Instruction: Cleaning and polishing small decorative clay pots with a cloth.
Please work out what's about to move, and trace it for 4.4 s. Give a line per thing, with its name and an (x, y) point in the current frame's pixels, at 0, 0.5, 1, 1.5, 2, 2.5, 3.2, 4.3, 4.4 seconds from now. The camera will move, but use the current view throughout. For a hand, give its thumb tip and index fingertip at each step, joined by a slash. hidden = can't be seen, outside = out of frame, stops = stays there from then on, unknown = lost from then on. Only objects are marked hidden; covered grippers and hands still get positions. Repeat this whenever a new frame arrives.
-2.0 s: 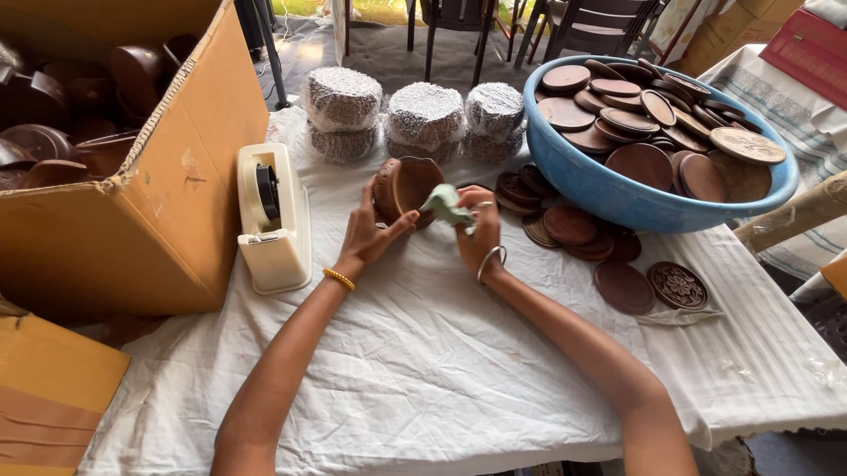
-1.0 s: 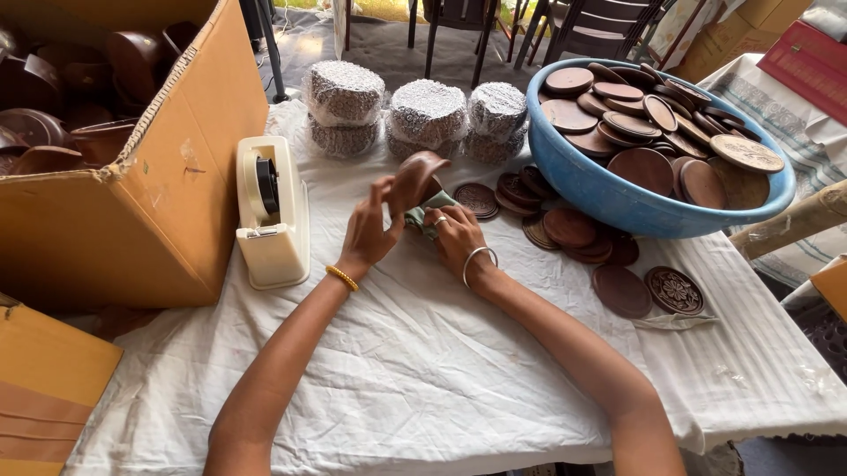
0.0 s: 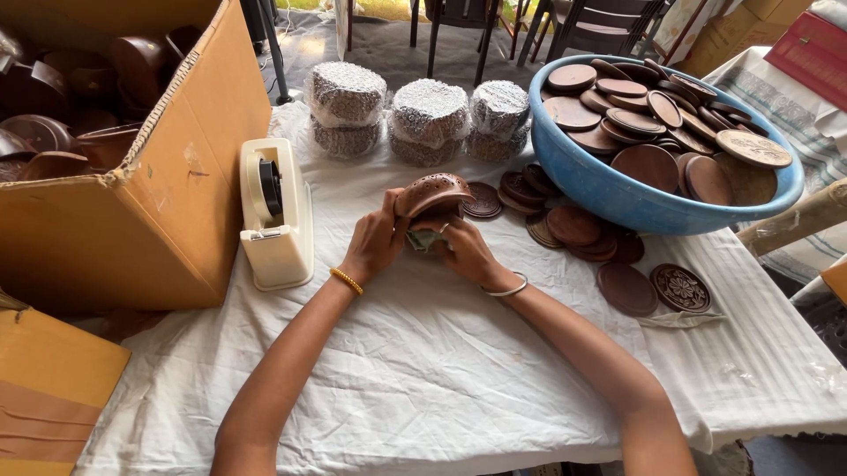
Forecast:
brown carved round pot: (431, 206) (435, 205) (434, 207) (456, 201) (434, 220) stops
small green cloth: (422, 238) (442, 218) (446, 216) (448, 227) (448, 202) (432, 214) (437, 206) (430, 202) (425, 203)
left hand: (406, 212)/(401, 193) (406, 211)/(401, 197) (407, 212)/(402, 194) (432, 247)/(418, 195) (407, 208)/(401, 184) (413, 211)/(412, 183) (423, 230)/(414, 173) (425, 222)/(409, 180) (421, 228)/(406, 183)
right hand: (434, 243)/(416, 224) (444, 236)/(437, 231) (450, 236)/(437, 228) (452, 236)/(442, 217) (454, 214)/(457, 191) (438, 235)/(430, 226) (441, 237)/(430, 207) (437, 234)/(425, 209) (438, 234)/(422, 210)

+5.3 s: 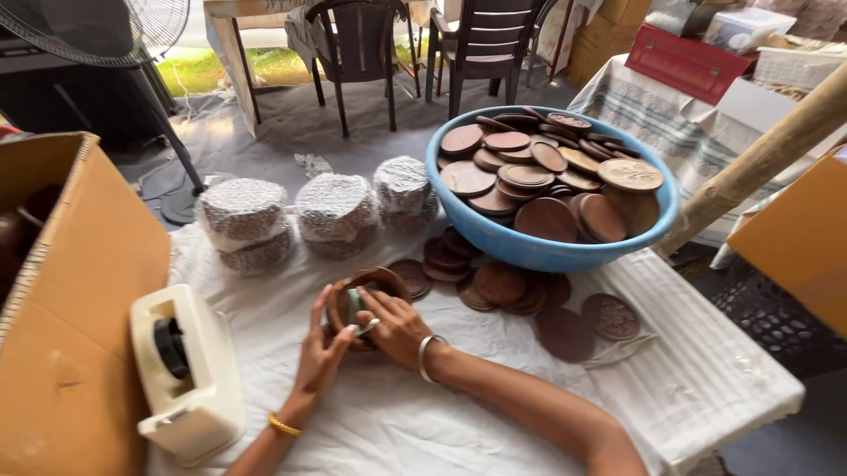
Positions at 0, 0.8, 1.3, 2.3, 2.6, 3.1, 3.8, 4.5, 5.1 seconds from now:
brown carved round pot: (368, 305) (410, 260) (419, 221) (420, 215) (418, 216) (417, 217) (416, 217) (415, 218) (409, 217)
small green cloth: (356, 304) (398, 250) (406, 212) (410, 218) (402, 218) (405, 220) (403, 223) (404, 221) (400, 215)
left hand: (350, 330)/(326, 286) (391, 275)/(371, 237) (407, 229)/(380, 195) (413, 250)/(395, 198) (417, 252)/(392, 198) (415, 254)/(387, 192) (416, 257)/(386, 191) (417, 258)/(387, 190) (401, 245)/(376, 197)
right hand: (366, 323)/(364, 309) (407, 279)/(390, 259) (413, 238)/(401, 216) (423, 226)/(410, 204) (415, 241)/(400, 231) (418, 241)/(404, 228) (421, 234)/(402, 209) (416, 239)/(404, 206) (417, 233)/(405, 214)

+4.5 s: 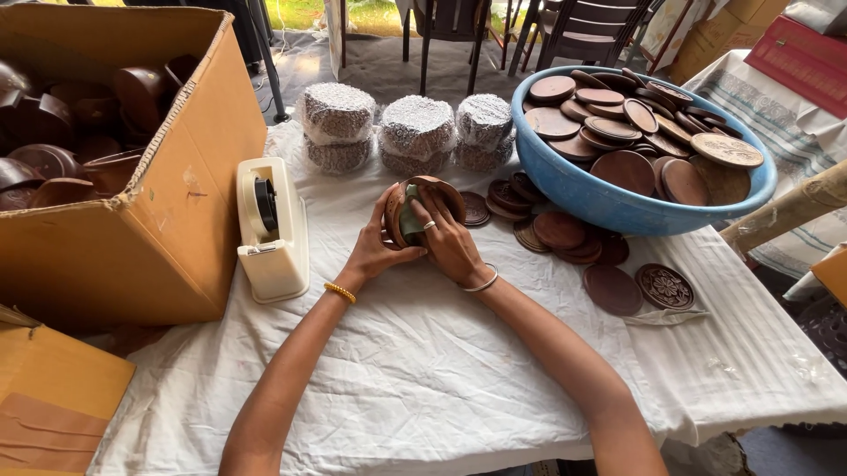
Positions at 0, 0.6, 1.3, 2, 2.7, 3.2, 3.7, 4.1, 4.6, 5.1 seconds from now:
small green cloth: (412, 216) (408, 209) (412, 222) (419, 230) (419, 221) (419, 223) (427, 214) (419, 239) (433, 213) (423, 229)
left hand: (423, 253)/(395, 184) (408, 239)/(385, 190) (420, 239)/(389, 185) (422, 244)/(393, 188) (422, 267)/(392, 180) (429, 266)/(401, 182) stops
right hand: (423, 234)/(413, 200) (425, 228)/(413, 208) (415, 249)/(408, 221) (411, 244)/(407, 223) (433, 230)/(423, 209) (426, 233)/(425, 204) (440, 220)/(440, 197) (429, 245)/(420, 242) (444, 220)/(442, 197) (434, 234)/(433, 225)

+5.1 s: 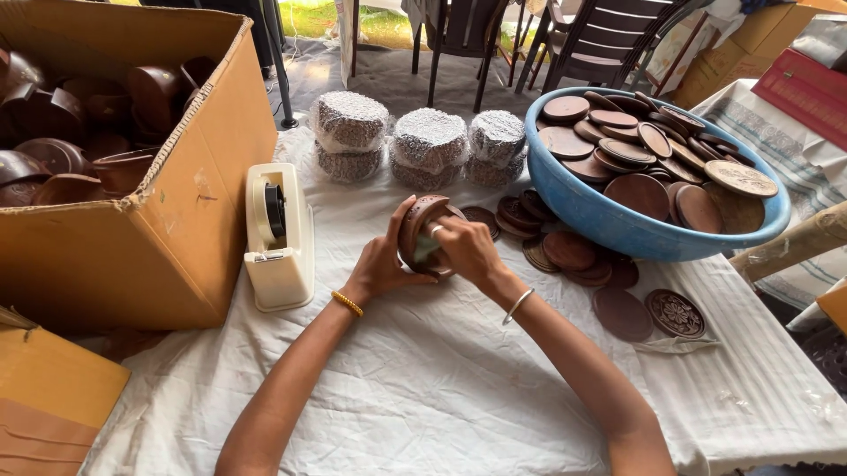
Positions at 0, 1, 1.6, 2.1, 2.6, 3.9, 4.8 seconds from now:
right hand: (439, 246)/(439, 237) (447, 237)/(434, 218) (436, 239)/(428, 232) (444, 241)/(441, 217) (437, 250)/(422, 246) (431, 251)/(418, 241) (442, 250)/(428, 238)

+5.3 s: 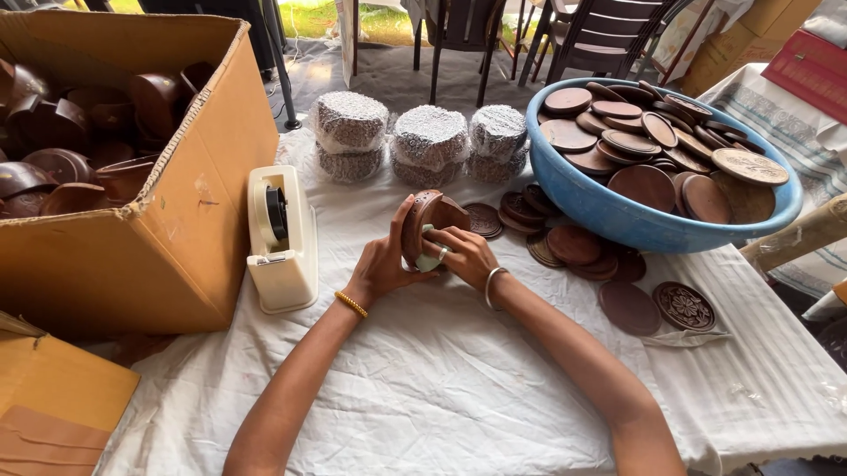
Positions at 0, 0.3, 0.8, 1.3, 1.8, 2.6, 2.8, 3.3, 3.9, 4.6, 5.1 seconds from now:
small green cloth: (429, 251) (445, 231) (443, 227) (421, 235) (418, 217) (420, 223) (419, 217) (424, 220) (424, 219) (420, 240) (432, 210)
left hand: (438, 271)/(405, 198) (440, 275)/(413, 201) (435, 271)/(407, 200) (419, 248)/(391, 190) (415, 237)/(396, 195) (408, 238)/(391, 191) stops
right hand: (437, 251)/(422, 241) (435, 234)/(444, 214) (441, 236)/(439, 210) (429, 256)/(418, 245) (428, 267)/(410, 240) (431, 248)/(416, 219) (430, 261)/(408, 242) (430, 250)/(426, 218) (427, 251)/(424, 219) (432, 250)/(425, 231) (435, 240)/(427, 215)

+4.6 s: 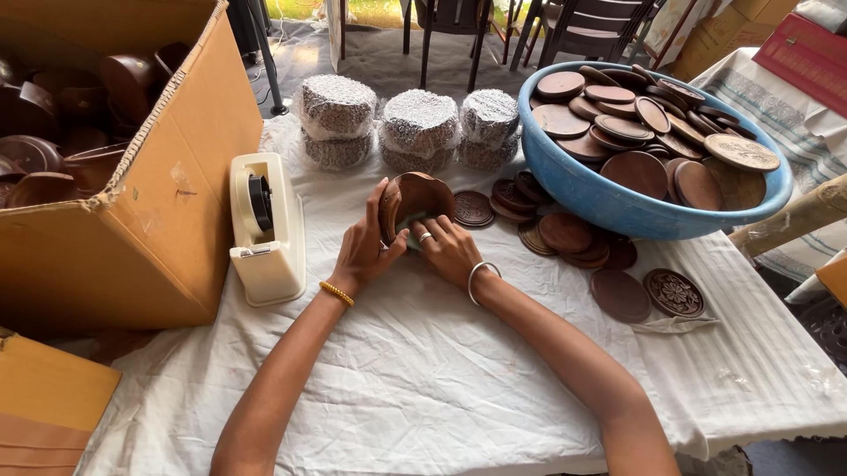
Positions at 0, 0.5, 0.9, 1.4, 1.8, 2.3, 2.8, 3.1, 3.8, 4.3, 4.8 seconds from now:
small green cloth: (413, 231) (425, 201) (423, 223) (414, 212) (417, 210) (416, 211) (412, 209) (414, 211) (403, 215) (416, 209) (417, 210)
left hand: (402, 231)/(379, 179) (405, 234)/(382, 179) (392, 209)/(370, 186) (409, 237)/(394, 189) (415, 240)/(391, 182) (418, 248)/(392, 181) (418, 245)/(389, 187) (421, 248)/(390, 189) (405, 230)/(393, 203) (395, 217)/(382, 200) (404, 226)/(385, 191)
right hand: (425, 242)/(417, 222) (428, 232)/(420, 206) (427, 232)/(437, 219) (424, 235)/(412, 209) (425, 232)/(417, 203) (425, 248)/(409, 220) (434, 250)/(420, 244) (431, 234)/(419, 205) (423, 251)/(404, 235) (426, 231)/(422, 198) (418, 249)/(399, 231)

